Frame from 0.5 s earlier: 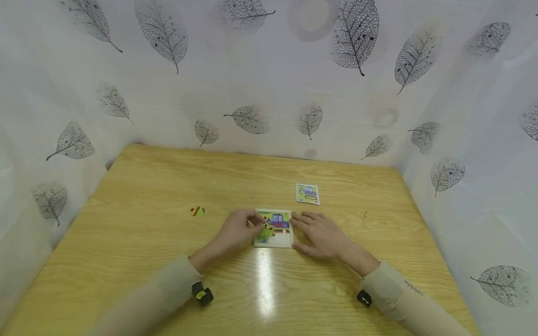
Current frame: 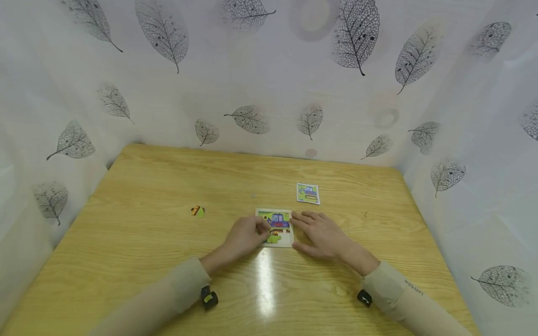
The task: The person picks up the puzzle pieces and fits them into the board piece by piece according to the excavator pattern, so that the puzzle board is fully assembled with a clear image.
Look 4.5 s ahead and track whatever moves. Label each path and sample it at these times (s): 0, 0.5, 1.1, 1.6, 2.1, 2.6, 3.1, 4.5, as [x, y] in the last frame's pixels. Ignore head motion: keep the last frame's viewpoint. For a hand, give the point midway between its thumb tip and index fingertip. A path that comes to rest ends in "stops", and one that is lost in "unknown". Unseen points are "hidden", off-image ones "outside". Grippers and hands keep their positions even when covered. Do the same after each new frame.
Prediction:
green puzzle piece with red-orange stripe: [198, 211] [198, 211] [198, 211] [198, 211] [198, 211] [198, 211] [200, 210] [271, 231]
left hand: [270, 235] [272, 237] [270, 241] [253, 226] [199, 211] [195, 214] [198, 212] [269, 233]

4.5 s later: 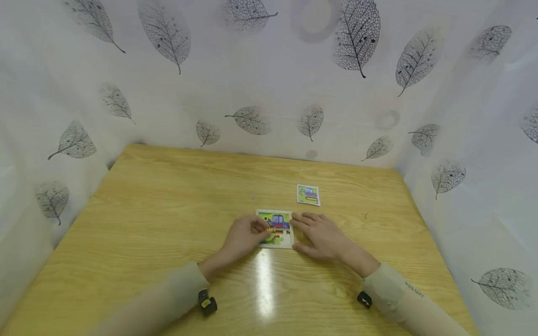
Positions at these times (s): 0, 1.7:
green puzzle piece with red-orange stripe: [272, 231] [284, 238]
left hand: [269, 234] [283, 239]

